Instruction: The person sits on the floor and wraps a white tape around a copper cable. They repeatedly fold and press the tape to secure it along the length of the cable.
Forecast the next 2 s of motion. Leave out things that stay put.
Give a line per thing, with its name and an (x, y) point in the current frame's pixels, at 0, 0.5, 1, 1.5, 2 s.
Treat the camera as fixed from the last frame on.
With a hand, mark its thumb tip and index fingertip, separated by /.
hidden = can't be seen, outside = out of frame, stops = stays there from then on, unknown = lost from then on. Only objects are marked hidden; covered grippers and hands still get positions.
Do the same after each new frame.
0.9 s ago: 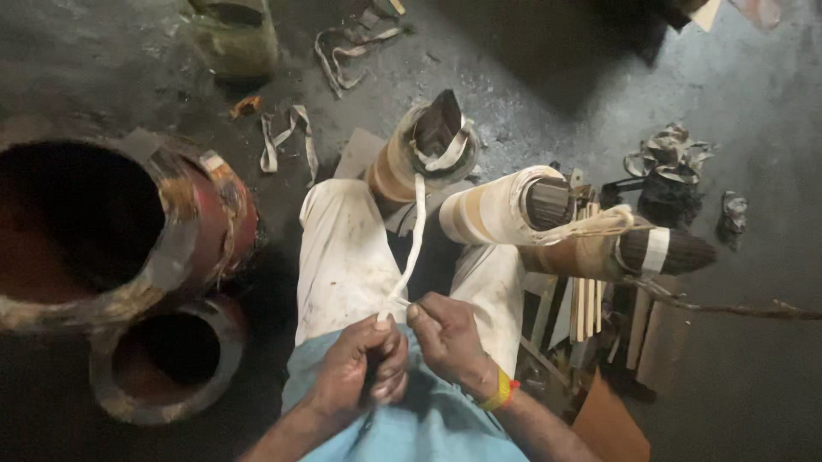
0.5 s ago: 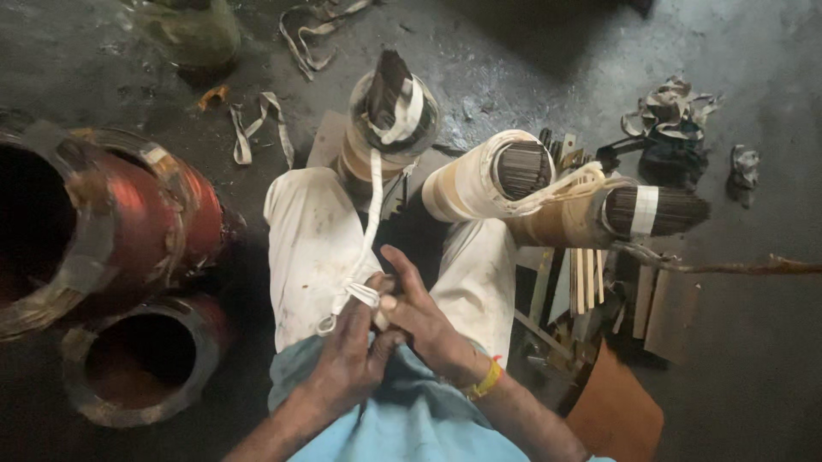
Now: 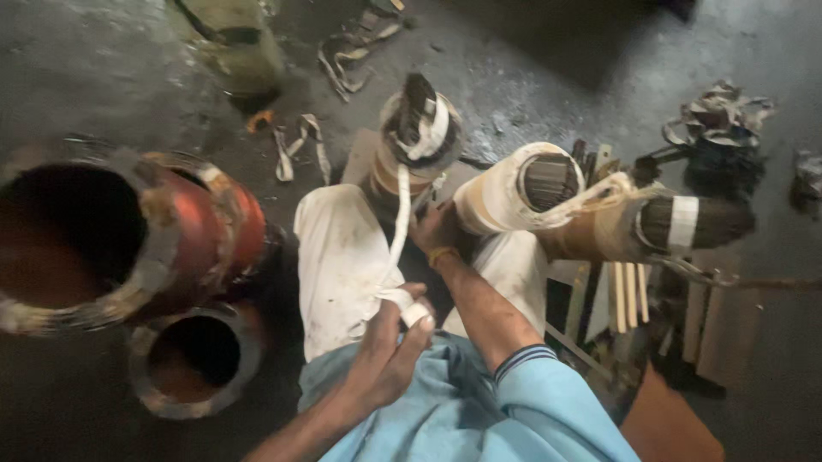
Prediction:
white cloth tape: (402, 302) (433, 293) (446, 256) (451, 259) (469, 271)
metal scissors: (430, 196) (473, 269) (455, 304) (450, 295) (457, 289)
left hand: (422, 323)/(417, 294) (461, 297)/(448, 268) (496, 238)/(474, 224) (491, 246)/(478, 231) (486, 265)/(483, 248)
right hand: (405, 213)/(427, 203) (456, 307)/(454, 288) (446, 336)/(445, 321) (456, 328)/(449, 302) (463, 327)/(467, 311)

